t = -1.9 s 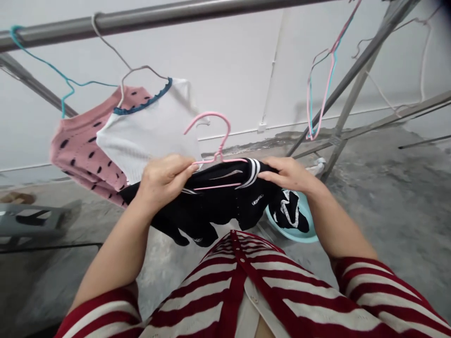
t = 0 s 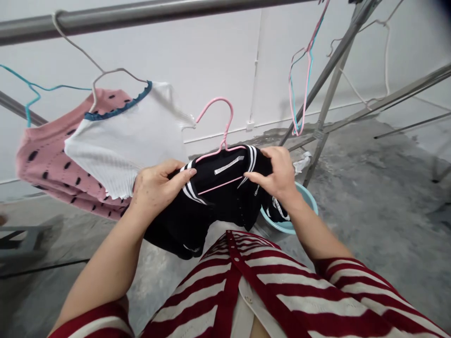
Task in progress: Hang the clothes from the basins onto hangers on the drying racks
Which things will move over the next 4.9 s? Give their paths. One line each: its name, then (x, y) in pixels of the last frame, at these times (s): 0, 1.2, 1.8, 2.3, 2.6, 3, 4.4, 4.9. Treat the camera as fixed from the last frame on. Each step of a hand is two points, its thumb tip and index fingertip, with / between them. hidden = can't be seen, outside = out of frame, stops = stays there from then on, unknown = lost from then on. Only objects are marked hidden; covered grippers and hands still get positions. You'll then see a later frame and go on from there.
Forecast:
black shirt with striped collar: (211, 207) (217, 200) (211, 204) (248, 198) (259, 202) (243, 186) (216, 157) (213, 136)
pink hanger: (223, 150) (216, 163) (219, 164) (284, 140) (286, 127) (233, 81) (190, 64) (190, 64)
left hand: (191, 171)/(187, 172) (189, 176)/(185, 178) (183, 176)/(181, 171) (163, 175)/(168, 161) (170, 164)/(173, 163) (190, 208)/(192, 209) (208, 229)/(209, 231) (235, 223)/(236, 226)
right hand: (247, 170)/(255, 150) (259, 165)/(255, 165) (281, 173)/(276, 167) (315, 175)/(310, 172) (318, 174)/(314, 168) (250, 135)/(253, 134) (229, 147)/(229, 148) (286, 215)/(287, 216)

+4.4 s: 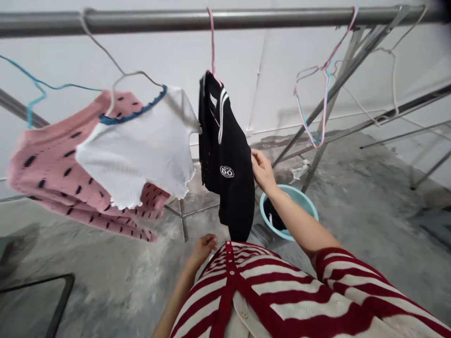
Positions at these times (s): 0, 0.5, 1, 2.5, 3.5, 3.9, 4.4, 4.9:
black shirt with striped collar: (229, 164) (282, 188) stops
black top with white lace collar: (276, 214) (276, 214) (283, 205) hidden (269, 255) (276, 245) (268, 269) (247, 306)
light pink hanger: (315, 99) (315, 99) (315, 99) (315, 99) (315, 99) (315, 99) (315, 99) (325, 87)
left hand: (217, 238)/(218, 240) (245, 231)/(244, 234) (251, 244)/(248, 250) (219, 273)/(214, 251) (234, 237)/(231, 228) (239, 254)/(242, 238) (229, 265)/(224, 248) (214, 294)/(204, 279)
right hand: (247, 155)/(244, 155) (291, 221)/(292, 222) (290, 213)/(289, 216) unknown

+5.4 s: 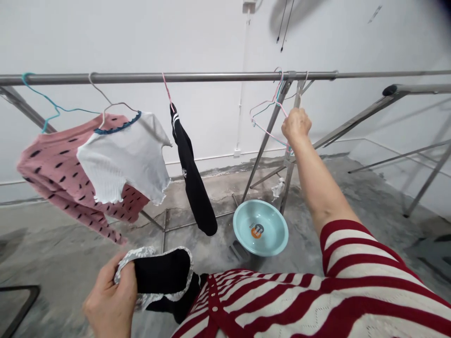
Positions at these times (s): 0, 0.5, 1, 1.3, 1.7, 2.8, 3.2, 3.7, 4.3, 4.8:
black top with white lace collar: (163, 280) (154, 269) (149, 257) (172, 251) (186, 259) (165, 274) (171, 270) (181, 259) (184, 254) (182, 258)
light pink hanger: (273, 117) (245, 190) (219, 244) (198, 249) (213, 243) (157, 245) (146, 253) (168, 245) (124, 265) (160, 245)
left hand: (126, 264)/(126, 251) (115, 246)/(116, 234) (126, 225)/(130, 221) (175, 239)/(179, 228) (183, 247)/(182, 239) (117, 275)/(117, 271) (126, 274)/(128, 271) (159, 263)/(160, 256) (120, 275)/(123, 269) (156, 256)/(158, 261)
right hand: (286, 115)/(287, 115) (253, 193)/(257, 186) (229, 239)/(227, 234) (195, 242)/(193, 241) (204, 242)/(202, 240) (204, 225)/(205, 221) (209, 227)/(210, 223) (199, 235)/(201, 233) (229, 210)/(227, 207) (211, 226)/(210, 226)

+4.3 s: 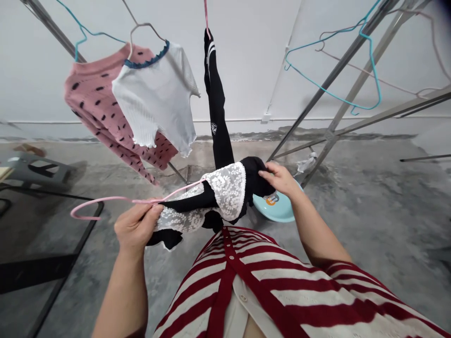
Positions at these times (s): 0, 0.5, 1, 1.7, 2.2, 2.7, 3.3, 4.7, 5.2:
black top with white lace collar: (211, 202) (210, 204) (219, 195) (233, 192) (230, 195) (233, 197) (236, 195) hidden (295, 109)
light pink hanger: (162, 199) (192, 189) (239, 156) (235, 155) (222, 176) (222, 167) (255, 163) hidden outside
left hand: (159, 206)/(161, 202) (189, 198)/(190, 202) (144, 199)/(147, 199) (204, 165)/(188, 156) (183, 168)/(183, 164) (192, 181)/(194, 180) (189, 178)/(189, 165) (165, 185)/(168, 183) (171, 212)/(173, 210)
right hand: (259, 172)/(256, 169) (239, 183)/(237, 183) (280, 162)/(276, 162) (283, 169)/(280, 168) (269, 181)/(266, 181) (268, 176)/(264, 174) (294, 177)/(292, 175) unknown

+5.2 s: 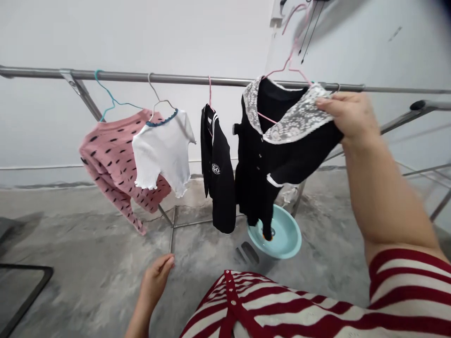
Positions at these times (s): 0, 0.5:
black top with white lace collar: (282, 155) (249, 149)
light pink hanger: (286, 73) (254, 104)
left hand: (174, 259)/(174, 257) (177, 270)/(177, 269)
right hand: (313, 101)/(313, 111) (261, 123)/(269, 129)

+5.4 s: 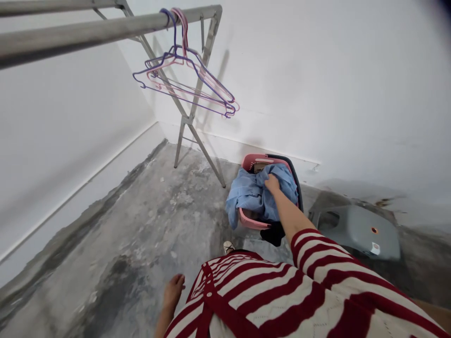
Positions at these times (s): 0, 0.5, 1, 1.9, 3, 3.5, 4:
blue checked shirt: (259, 192) (293, 167) outside outside hidden hidden outside
purple hanger: (180, 77) (180, 77) (180, 77) (180, 77) (180, 77) (194, 82) (189, 122)
right hand: (262, 177)/(266, 174) (348, 101)/(344, 101) unknown

